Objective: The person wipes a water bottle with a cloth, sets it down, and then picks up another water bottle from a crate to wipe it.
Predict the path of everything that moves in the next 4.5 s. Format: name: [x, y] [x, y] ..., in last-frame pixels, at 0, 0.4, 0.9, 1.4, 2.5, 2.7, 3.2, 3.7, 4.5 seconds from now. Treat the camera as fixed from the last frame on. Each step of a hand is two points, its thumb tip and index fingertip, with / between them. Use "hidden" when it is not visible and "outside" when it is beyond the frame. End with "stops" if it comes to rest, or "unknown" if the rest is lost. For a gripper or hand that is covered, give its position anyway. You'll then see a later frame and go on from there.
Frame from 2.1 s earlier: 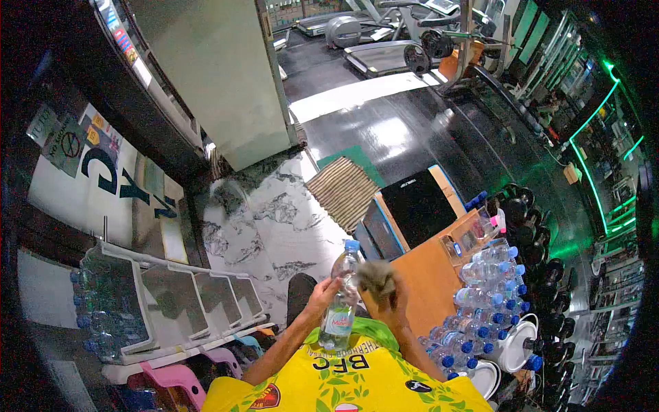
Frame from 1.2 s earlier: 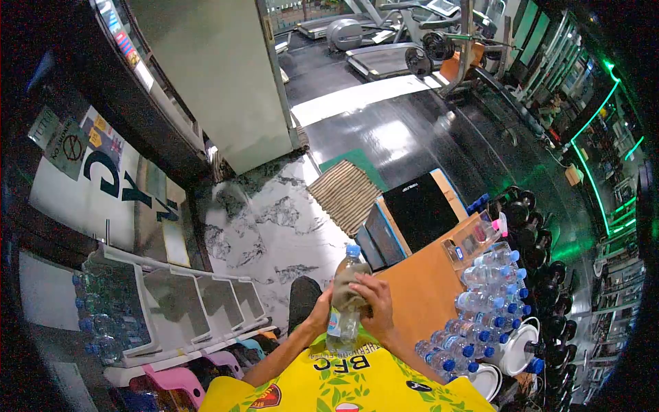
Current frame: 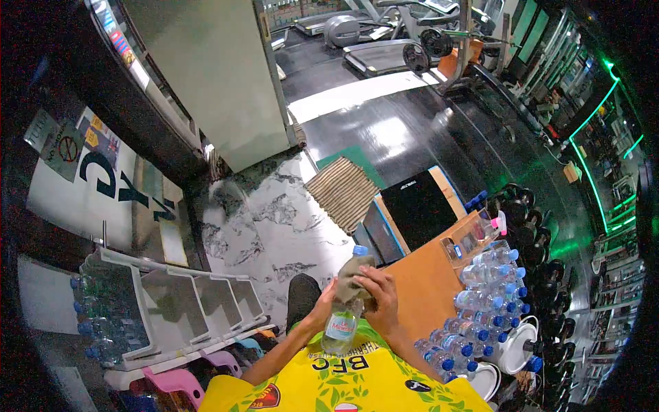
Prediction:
clear water bottle with light blue cap: [347, 301] [343, 286] [338, 264] [335, 258] [336, 270] [328, 267] [338, 271] [340, 272] [359, 279]
olive-gray cloth: [353, 280] [378, 290] [385, 264] [339, 284] [349, 265] [336, 283] [340, 270] [379, 275] [361, 282]
left hand: [335, 278]/[351, 277] [327, 264]/[341, 261] [350, 297]/[323, 263] [309, 261]/[325, 248] [311, 267]/[338, 261] [304, 266]/[337, 262] [312, 269]/[339, 260] [328, 272]/[341, 265] [340, 274]/[367, 273]
right hand: [359, 296]/[359, 279] [370, 300]/[371, 285] [389, 274]/[374, 262] [356, 300]/[344, 287] [355, 283]/[360, 255] [350, 306]/[337, 283] [353, 297]/[344, 267] [372, 292]/[380, 268] [363, 309]/[362, 285]

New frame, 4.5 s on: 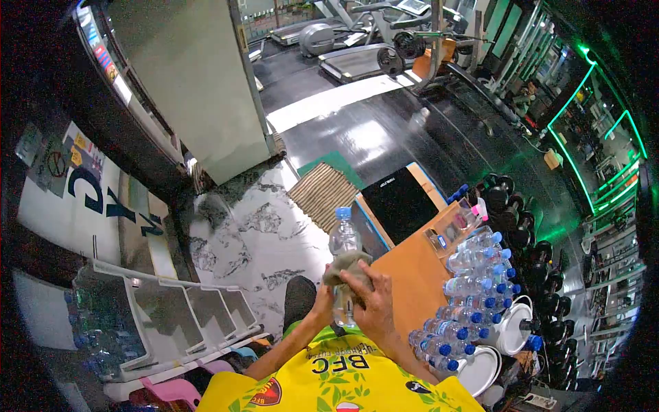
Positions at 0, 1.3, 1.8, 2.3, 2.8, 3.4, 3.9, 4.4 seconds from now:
clear water bottle with light blue cap: [345, 270] [346, 269] [342, 270] [337, 269] [328, 265] [332, 272] [320, 267] [312, 264]
olive-gray cloth: [347, 270] [350, 286] [346, 270] [345, 275] [368, 272] [350, 258] [360, 289] [330, 308]
left hand: [327, 266]/[353, 264] [328, 264]/[353, 266] [325, 267]/[349, 263] [314, 266]/[344, 261] [304, 262]/[334, 260] [314, 264]/[340, 261] [299, 262]/[326, 260] [292, 258]/[320, 258]
right hand: [352, 297]/[348, 273] [361, 311]/[354, 290] [352, 297]/[348, 271] [358, 289]/[355, 261] [360, 296]/[364, 269] [349, 281]/[359, 251] [363, 310]/[352, 286] [353, 325]/[330, 310]

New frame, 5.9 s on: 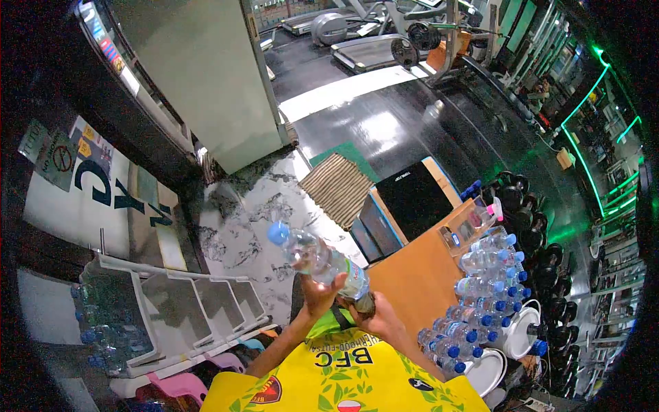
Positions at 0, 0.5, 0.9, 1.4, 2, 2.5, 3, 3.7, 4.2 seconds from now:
clear water bottle with light blue cap: [320, 262] [340, 285] [322, 255] [320, 260] [314, 259] [325, 261] [313, 254] [334, 264] [353, 261]
olive-gray cloth: [361, 304] [370, 297] [382, 286] [367, 276] [364, 292] [360, 301] [373, 287] [362, 304] [385, 297]
left hand: [345, 273]/[321, 248] [360, 287]/[342, 259] [335, 255]/[324, 244] [330, 260]/[324, 252] [335, 264]/[305, 246] [340, 262]/[311, 246] [332, 258]/[300, 241] [360, 275]/[335, 252] [365, 280]/[347, 256]
right hand: [362, 289]/[347, 286] [373, 289]/[361, 286] [373, 304]/[373, 290] [380, 279]/[367, 272] [371, 293]/[361, 285] [366, 283]/[349, 280] [387, 284]/[374, 276] [372, 288]/[360, 281] [403, 296]/[392, 290]

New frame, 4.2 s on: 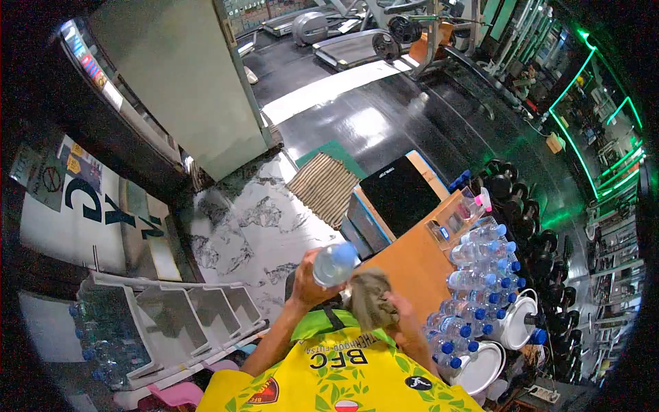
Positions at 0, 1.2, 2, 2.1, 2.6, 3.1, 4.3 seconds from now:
clear water bottle with light blue cap: [333, 265] [333, 291] [284, 284] [278, 284] [218, 287] [145, 310] [110, 327]
olive-gray cloth: [371, 298] [345, 271] [340, 263] [337, 263] [290, 258] [183, 278] [113, 303]
left hand: [347, 282]/[325, 259] [334, 310]/[322, 284] [255, 275]/[291, 269] [249, 274]/[286, 269] [190, 285]/[211, 271] [137, 322]/[142, 301] [116, 312]/[104, 329]
right hand: [389, 296]/[378, 290] [358, 283]/[348, 262] [348, 265]/[344, 253] [345, 266]/[341, 254] [292, 255]/[291, 243] [183, 277]/[185, 263] [121, 317]/[118, 313]

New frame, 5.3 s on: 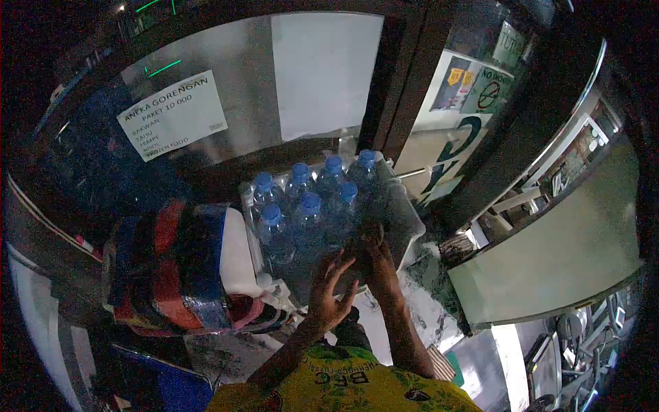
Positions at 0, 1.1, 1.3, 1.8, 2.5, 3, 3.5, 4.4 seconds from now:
olive-gray cloth: [368, 239] [409, 397] outside outside outside outside outside outside
left hand: [356, 281]/[351, 258] [390, 360]/[395, 360] [397, 396]/[401, 397] outside outside outside outside outside
right hand: [361, 254]/[365, 233] [415, 406]/[414, 396] outside outside outside outside outside outside

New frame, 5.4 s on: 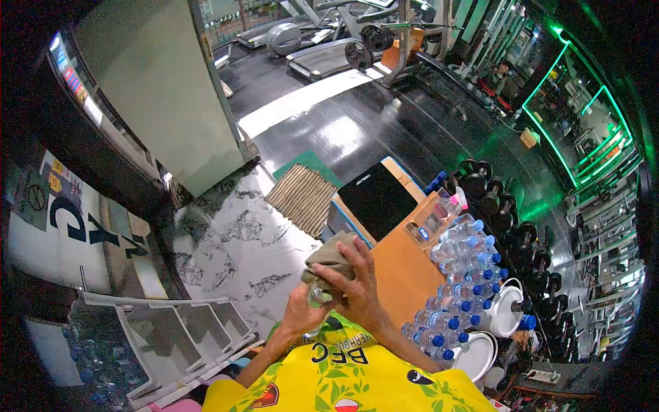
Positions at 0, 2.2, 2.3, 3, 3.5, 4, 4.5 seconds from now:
olive-gray cloth: [332, 262] [309, 273] [310, 274] [323, 269] [307, 263] [306, 268] [313, 257]
clear water bottle with light blue cap: [320, 290] [305, 299] [304, 299] [308, 298] [302, 297] stops
left hand: [336, 303]/[325, 279] [319, 311]/[299, 286] [319, 312]/[300, 286] [316, 316]/[297, 291] [309, 318]/[286, 293] stops
right hand: [329, 288]/[324, 268] [324, 290]/[312, 269] [328, 289]/[309, 271] [325, 279]/[323, 262] [313, 269]/[308, 257] [312, 275]/[305, 261] [319, 268]/[314, 257]

